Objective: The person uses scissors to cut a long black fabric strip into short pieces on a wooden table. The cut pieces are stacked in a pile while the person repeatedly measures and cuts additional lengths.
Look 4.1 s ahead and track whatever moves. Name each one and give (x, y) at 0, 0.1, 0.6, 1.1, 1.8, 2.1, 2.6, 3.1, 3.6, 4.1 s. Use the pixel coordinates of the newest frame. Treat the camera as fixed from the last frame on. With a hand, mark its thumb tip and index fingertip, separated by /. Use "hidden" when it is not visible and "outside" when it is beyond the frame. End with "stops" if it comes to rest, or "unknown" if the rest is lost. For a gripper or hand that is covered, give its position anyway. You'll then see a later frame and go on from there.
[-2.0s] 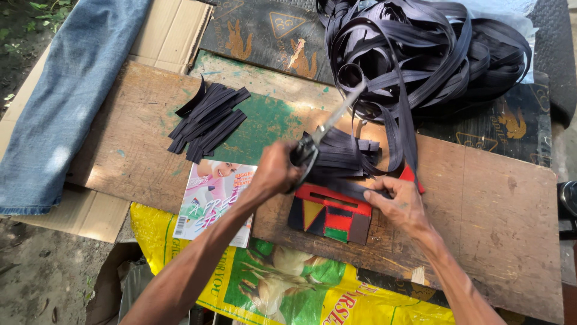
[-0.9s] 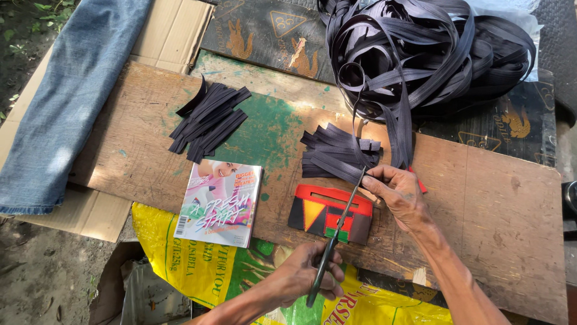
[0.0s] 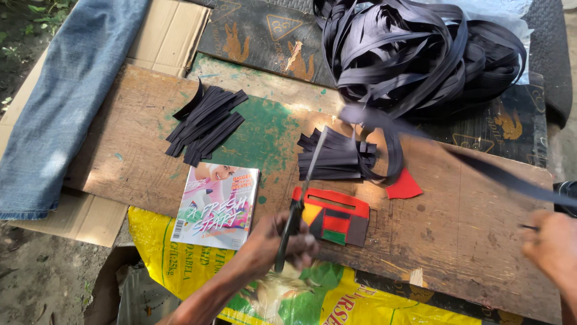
black-handled metal scissors: (298, 203) (295, 184) (303, 145) (281, 133) (341, 149) (323, 150) (320, 154) (322, 158) (321, 157) (301, 136)
long black fabric strip: (475, 179) (488, 178) (471, 151) (393, 156) (361, 195) (363, 208) (362, 200) (363, 200) (363, 200) (365, 184)
left hand: (308, 239)/(303, 233) (309, 215)/(304, 210) (313, 176)/(308, 168) (295, 159)/(290, 152) (332, 179)/(323, 174) (305, 178)/(302, 168) (306, 181)/(302, 172) (308, 183)/(301, 174) (309, 184)/(301, 175) (297, 178)/(286, 177)

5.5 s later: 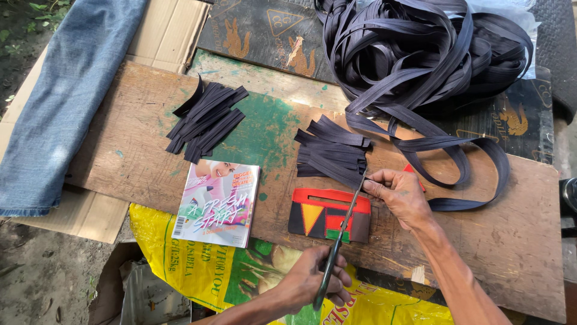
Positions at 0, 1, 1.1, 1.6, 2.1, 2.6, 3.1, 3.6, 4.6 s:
black-handled metal scissors: (339, 239) (342, 219) (342, 217) (338, 221) (338, 221) (338, 221) (338, 221) (340, 217) (313, 145)
long black fabric strip: (371, 183) (419, 193) (419, 195) (416, 194) (416, 197) (416, 194) (406, 202) (382, 236) (360, 198)
bunch of short black fabric pieces: (333, 147) (333, 147) (333, 147) (345, 150) (300, 131) (221, 109) (201, 112) stops
left hand: (339, 287)/(341, 263) (311, 241)/(314, 227) (314, 232)/(316, 223) (334, 165)/(335, 139) (290, 126)/(287, 125) (230, 127)/(213, 90) (233, 145)/(207, 102) (306, 234)/(305, 225) (302, 177)/(293, 165)
right hand: (365, 185)/(363, 184) (404, 186)/(408, 184) (404, 187)/(409, 186) (401, 188)/(407, 187) (400, 189)/(407, 188) (401, 188)/(408, 185) (395, 201)/(396, 198) (381, 236)/(375, 233) (368, 201)/(372, 202)

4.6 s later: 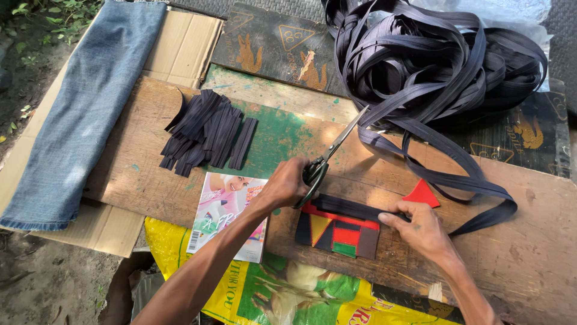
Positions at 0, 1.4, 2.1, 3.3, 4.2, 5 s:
black-handled metal scissors: (325, 159) (334, 163) (343, 269) (347, 255) (324, 156) (330, 161)
long black fabric strip: (374, 214) (375, 211) (373, 195) (384, 199) (374, 212) (374, 211)
left hand: (315, 192)/(306, 180) (315, 193)/(311, 179) outside/(343, 307) (361, 289)/(348, 290) (313, 191)/(308, 180) (316, 192)/(310, 183)
right hand: (382, 216)/(386, 217) (380, 214)/(382, 213) (375, 200)/(374, 196) (378, 201)/(377, 197) (379, 214)/(381, 211) (379, 213)/(382, 212)

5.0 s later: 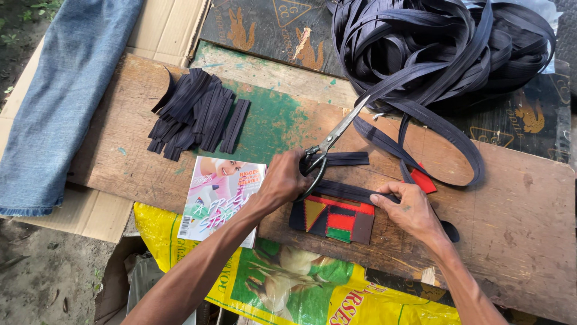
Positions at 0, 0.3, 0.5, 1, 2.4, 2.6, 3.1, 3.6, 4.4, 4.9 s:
black-handled metal scissors: (326, 144) (325, 143) (306, 114) (338, 246) (354, 144) (321, 140) (323, 143) (325, 144) (338, 249) (345, 242)
long black fabric strip: (370, 196) (369, 194) (370, 180) (368, 180) (369, 200) (371, 200) (370, 198) (370, 197) (372, 183) (373, 186)
left hand: (311, 177)/(305, 167) (310, 171)/(305, 163) (305, 160)/(297, 158) (340, 301)/(342, 275) (347, 188)/(337, 177) (311, 178)/(303, 169) (308, 175)/(303, 168) (309, 176)/(304, 169) (339, 301)/(340, 275) (348, 284)/(346, 267)
right hand: (375, 198)/(378, 197) (373, 196)/(375, 195) (370, 186)/(369, 186) (370, 183)/(369, 180) (369, 208)/(369, 200) (375, 203)/(378, 203) (374, 200)/(376, 198) (373, 199)/(377, 198) (376, 187)/(373, 186) (375, 190)/(372, 188)

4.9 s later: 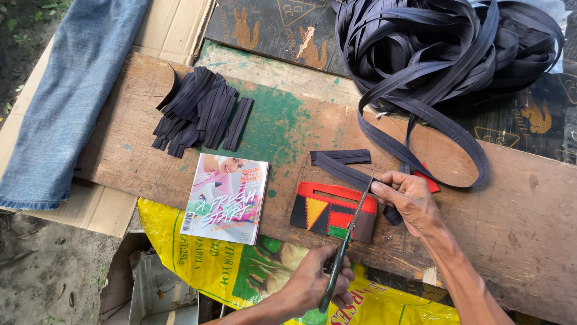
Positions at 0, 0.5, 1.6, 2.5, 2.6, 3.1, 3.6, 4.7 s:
black-handled metal scissors: (345, 241) (342, 241) (335, 133) (329, 143) (329, 144) (326, 142) (339, 249) (341, 238)
long black fabric strip: (374, 185) (380, 187) (375, 192) (372, 196) (372, 196) (372, 195) (376, 178) (382, 186)
left hand: (348, 283)/(346, 266) (351, 278)/(341, 280) (332, 180)/(322, 167) (314, 173)/(307, 164) (314, 174)/(307, 166) (315, 170)/(309, 161) (336, 291)/(337, 277) (350, 274)/(339, 274)
right hand: (376, 189)/(374, 188) (383, 190)/(382, 188) (379, 202)/(380, 198) (376, 198)/(378, 197) (376, 198)/(378, 197) (374, 197)/(376, 195) (379, 184)/(375, 180) (379, 191)/(378, 185)

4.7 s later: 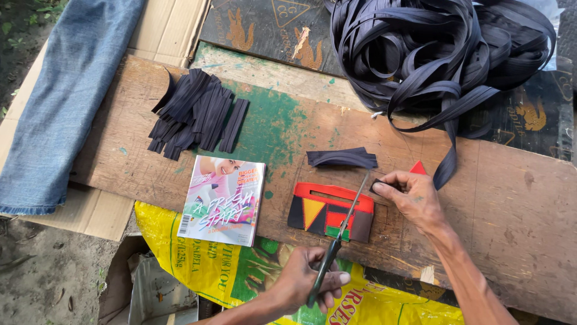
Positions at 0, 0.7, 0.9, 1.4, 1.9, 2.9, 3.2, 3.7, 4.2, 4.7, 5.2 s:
black-handled metal scissors: (338, 238) (314, 139) (314, 143) (318, 145) (319, 145) (342, 251) (348, 240) (348, 240) (341, 179) (320, 142) (320, 145)
long black fabric strip: (380, 186) (378, 203) (371, 196) (370, 197) (368, 196) (374, 182) (377, 183) (376, 184) (375, 200) (371, 202) (369, 197)
left hand: (348, 274)/(337, 275) (312, 181)/(300, 171) (309, 175)/(300, 169) (304, 175)/(300, 168) (308, 174)/(301, 167) (345, 311)/(345, 278) (354, 293)/(351, 265) (352, 282)/(350, 267) (352, 227)/(338, 220) (311, 174)/(302, 166) (308, 173)/(301, 163)
right hand: (376, 190)/(375, 184) (386, 208)/(390, 202) (377, 201)/(381, 198) (375, 198)/(378, 196) (373, 198)/(377, 196) (376, 186)/(375, 181) (377, 188)/(375, 182) (377, 188)/(375, 183) (374, 207)/(373, 198) (376, 204)/(379, 202) (374, 198)/(377, 196)

